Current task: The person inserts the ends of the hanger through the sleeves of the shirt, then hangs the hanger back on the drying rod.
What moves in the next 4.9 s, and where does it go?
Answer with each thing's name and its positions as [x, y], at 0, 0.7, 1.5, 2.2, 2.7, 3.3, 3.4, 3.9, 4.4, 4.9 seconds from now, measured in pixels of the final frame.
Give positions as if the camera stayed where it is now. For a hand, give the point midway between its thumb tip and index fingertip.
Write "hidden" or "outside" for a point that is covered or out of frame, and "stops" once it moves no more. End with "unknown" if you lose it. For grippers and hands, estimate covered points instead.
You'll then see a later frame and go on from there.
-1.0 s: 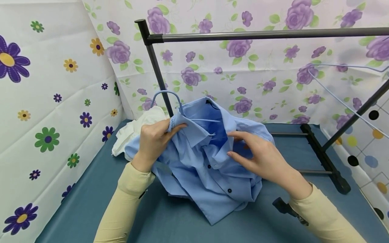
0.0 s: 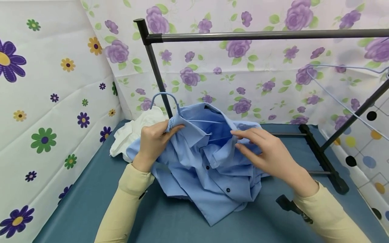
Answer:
blue wire hanger: [182, 119] [182, 119] [188, 119] [198, 116] [207, 112] [214, 109] [216, 108] [219, 109] [215, 109] [216, 112]
left hand: [175, 132] [177, 132] [179, 133] [170, 123] [161, 121] [150, 123] [147, 122] [141, 126] [136, 139] [139, 145]
right hand: [232, 140] [241, 132] [244, 135] [253, 134] [260, 131] [266, 129] [267, 130] [270, 130] [267, 130] [266, 129]

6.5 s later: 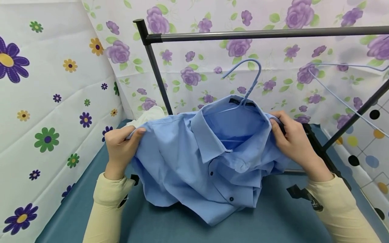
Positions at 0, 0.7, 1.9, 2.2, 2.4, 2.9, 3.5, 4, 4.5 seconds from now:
light blue button-up shirt: [208, 163] [209, 165] [208, 168] [208, 169] [209, 169] [209, 170] stops
blue wire hanger: [241, 106] [241, 111] [232, 116] [232, 117] [231, 118] [233, 121] [229, 124] [228, 128] [226, 127]
left hand: [135, 139] [135, 143] [161, 127] [171, 138] [172, 141] [172, 142] [167, 143] [165, 142] [162, 143]
right hand: [264, 119] [266, 122] [259, 126] [258, 127] [257, 127] [255, 129] [261, 136] [258, 147] [261, 144]

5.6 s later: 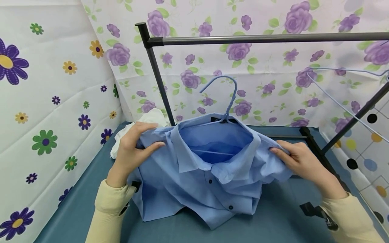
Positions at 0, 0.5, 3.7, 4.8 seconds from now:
light blue button-up shirt: [209, 174] [215, 154] [266, 142] [281, 146]
blue wire hanger: [225, 119] [241, 84] hidden [310, 61]
left hand: [159, 136] [149, 128] [189, 140] [194, 140]
right hand: [269, 153] [286, 127] unknown

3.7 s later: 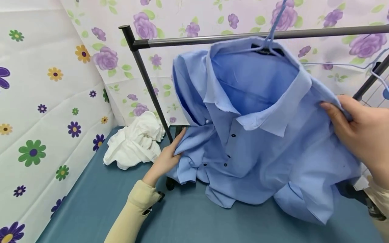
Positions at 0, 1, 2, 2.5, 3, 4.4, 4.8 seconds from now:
light blue button-up shirt: [258, 138] [273, 141] [303, 142] [313, 145] [314, 146] [293, 139] [295, 141]
blue wire hanger: hidden [296, 57] [349, 63] [358, 65] [368, 66] [346, 69] [342, 70]
left hand: [182, 140] [188, 141] [215, 130] [223, 134] [224, 135] [210, 118] [218, 134]

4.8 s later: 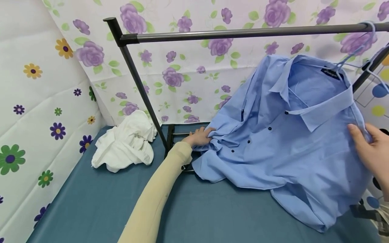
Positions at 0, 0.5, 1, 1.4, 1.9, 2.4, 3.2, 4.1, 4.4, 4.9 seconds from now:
left hand: [211, 133] [211, 134] [217, 139] [229, 171] [226, 192] [193, 179] [131, 162] [91, 143] [99, 142] [115, 144]
right hand: [347, 129] [346, 128] [355, 126] [363, 125] [366, 126] [320, 122] [229, 119] [161, 132] [147, 136] [137, 157]

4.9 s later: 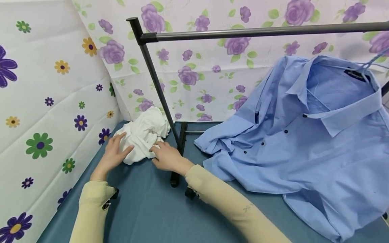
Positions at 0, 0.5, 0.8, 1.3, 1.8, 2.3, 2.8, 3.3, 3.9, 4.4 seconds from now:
crumpled white garment: [142, 136] [141, 135] [142, 136] [141, 138] [139, 148] [135, 162] [135, 166] [138, 171] stops
left hand: [130, 138] [136, 139] [139, 141] [139, 146] [140, 160] [142, 178] [142, 183] [124, 166] [133, 168] [134, 169]
right hand: [151, 152] [148, 148] [151, 152] [152, 154] [154, 164] [158, 178] [158, 185] [143, 167] [143, 169] [143, 173]

